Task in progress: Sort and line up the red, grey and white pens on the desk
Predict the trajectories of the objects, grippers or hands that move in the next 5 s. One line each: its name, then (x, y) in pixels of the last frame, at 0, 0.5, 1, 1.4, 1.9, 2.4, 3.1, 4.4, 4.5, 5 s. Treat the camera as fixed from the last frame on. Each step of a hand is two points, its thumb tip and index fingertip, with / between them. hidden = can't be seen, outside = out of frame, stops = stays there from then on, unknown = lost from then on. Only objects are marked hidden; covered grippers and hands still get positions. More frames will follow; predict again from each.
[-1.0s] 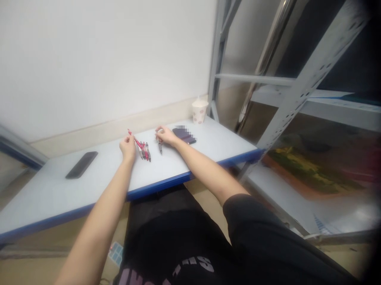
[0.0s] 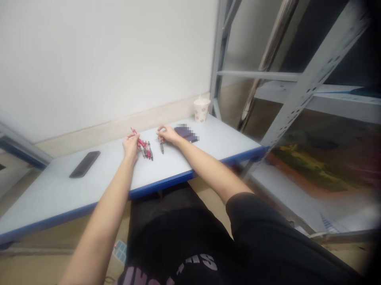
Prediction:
red pen: (138, 139) (143, 143) (142, 143) (142, 142) (141, 138) (139, 139) (142, 139) (155, 134) stops
left hand: (140, 134)/(134, 135) (146, 138)/(140, 130) (144, 137)/(140, 131) (143, 135)/(137, 131) (137, 132)/(133, 135) (132, 133)/(132, 136) (133, 135)/(132, 135) (148, 140)/(149, 143) stops
right hand: (156, 133)/(158, 131) (157, 133)/(159, 132) (158, 137)/(160, 135) (158, 139)/(160, 139) (155, 131)/(158, 140) (156, 142)/(157, 140) (159, 141)/(160, 140) (156, 136)/(158, 134) (156, 134)/(159, 136) (156, 132)/(159, 133)

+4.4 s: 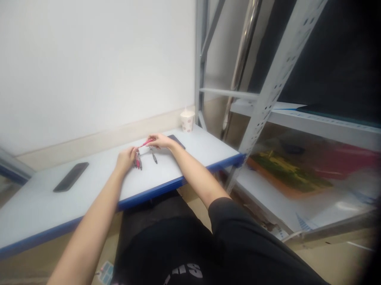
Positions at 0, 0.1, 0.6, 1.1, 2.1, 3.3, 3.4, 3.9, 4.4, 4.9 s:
red pen: (145, 144) (144, 146) (143, 144) (143, 145) (147, 143) (141, 145) (141, 146) (138, 146) (138, 146) (134, 146)
left hand: (138, 150)/(139, 153) (139, 150)/(139, 153) (138, 149)/(138, 152) (138, 150)/(138, 153) (140, 152)/(141, 153) (140, 149)/(136, 147) (140, 149)/(136, 148) (136, 147)/(134, 147) (137, 147)/(135, 146) (134, 145)/(129, 144)
right hand: (146, 146)/(147, 144) (145, 144)/(148, 146) (146, 142)/(149, 143) (146, 140)/(147, 139) (154, 133)/(154, 131) (147, 138)/(154, 143) (146, 137)/(155, 145) (146, 139)/(148, 142) (146, 142)/(150, 147) (143, 144)/(148, 149)

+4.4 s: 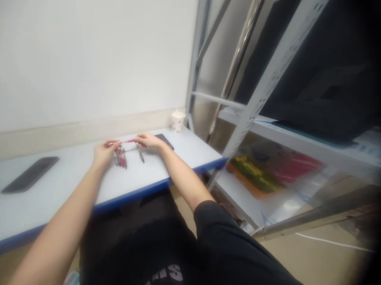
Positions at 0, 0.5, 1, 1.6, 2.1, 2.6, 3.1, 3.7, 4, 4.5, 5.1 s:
red pen: (123, 142) (119, 142) (110, 141) (118, 145) (126, 149) (130, 147) (135, 143) (140, 138) (139, 141) (137, 148) (139, 142)
grey pen: hidden hidden hidden hidden hidden (124, 160) (124, 160) (123, 155) (117, 151) (117, 150) (114, 151)
left hand: (122, 143)/(119, 142) (118, 140)/(113, 139) (105, 133)/(107, 139) (115, 134)/(115, 140) (121, 139)/(118, 137) (122, 143)/(121, 144) (130, 152)/(122, 154) (125, 153)/(123, 156) (117, 147)/(116, 150) (119, 145)/(118, 148) (115, 142)/(113, 144)
right hand: (133, 139)/(137, 144) (129, 140)/(134, 146) (120, 148)/(126, 149) (118, 145)/(120, 146) (121, 146)/(118, 138) (129, 143)/(127, 136) (133, 136)/(132, 130) (140, 129)/(141, 124) (137, 131)/(138, 126) (132, 138)/(131, 135) (134, 133)/(135, 130)

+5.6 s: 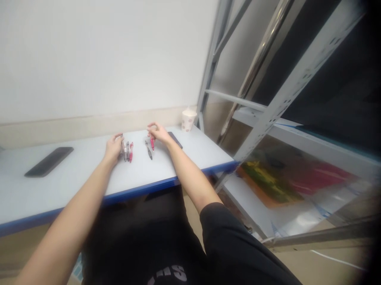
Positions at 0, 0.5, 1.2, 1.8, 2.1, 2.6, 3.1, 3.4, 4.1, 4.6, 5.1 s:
red pen: (152, 140) (143, 148) (145, 151) stops
grey pen: (124, 147) (122, 147) (124, 147) (130, 142) (129, 138) (137, 142) (141, 139) (138, 141) (138, 139) (137, 137) (141, 132)
left hand: (124, 138)/(124, 134) (122, 135)/(121, 130) (124, 137)/(120, 133) (124, 133)/(114, 132) (127, 133)/(122, 135) (133, 142)/(131, 151) (135, 141)/(133, 152) (135, 141)/(133, 155) (132, 141)/(132, 151) (131, 138)/(126, 151) (134, 142)/(134, 146)
right hand: (147, 130)/(149, 128) (138, 139)/(138, 135) (142, 140)/(144, 135) (136, 136)/(142, 144) (135, 133)/(143, 143) (139, 134)/(145, 144) (135, 133)/(148, 144) (139, 139)/(145, 144) (139, 139)/(143, 137) (142, 132)/(142, 130) (148, 124)/(149, 121)

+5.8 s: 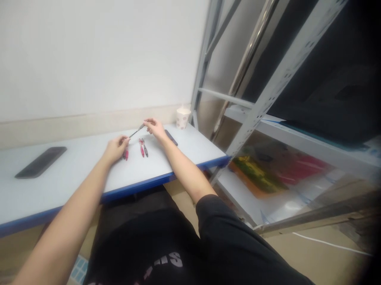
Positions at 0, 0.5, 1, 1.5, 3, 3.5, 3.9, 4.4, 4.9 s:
grey pen: (136, 131) (135, 137) (136, 139) (137, 138) (131, 137) (133, 138) (134, 139) (139, 143) (141, 140)
left hand: (129, 140)/(129, 142) (132, 141)/(133, 145) (132, 143)/(131, 143) (130, 141)/(129, 141) (128, 140)/(128, 139) (132, 141)/(131, 142) (133, 141)/(133, 140) (130, 144)/(124, 147) (130, 148)/(126, 151)
right hand: (143, 122)/(144, 122) (139, 132)/(141, 133) (138, 134)/(140, 133) (137, 134)/(144, 140) (136, 124)/(135, 134) (131, 134)/(133, 134) (131, 134)/(134, 131) (135, 131)/(137, 130) (141, 126)/(142, 125)

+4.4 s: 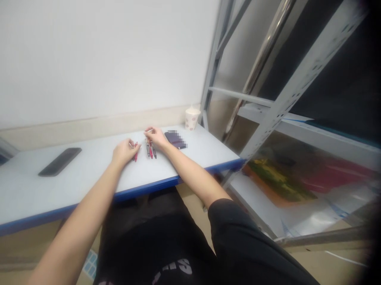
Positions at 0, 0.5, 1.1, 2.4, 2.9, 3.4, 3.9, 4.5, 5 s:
red pen: (136, 155) (137, 152) (137, 151) (136, 150) (133, 146) (138, 147) (136, 149) (133, 141) (131, 134)
left hand: (139, 146)/(133, 148) (139, 149)/(135, 152) (137, 148)/(135, 153) (137, 146)/(134, 153) (133, 142)/(133, 147) (139, 144)/(137, 148) (138, 144)/(135, 149) (131, 138)/(131, 140) (127, 133)/(120, 129)
right hand: (144, 133)/(146, 132) (149, 128)/(150, 127) (152, 125)/(154, 124) (141, 136)/(142, 136) (141, 142)/(143, 143) (144, 141)/(145, 141) (145, 138)/(145, 140) (142, 131)/(143, 137) (139, 129)/(148, 141)

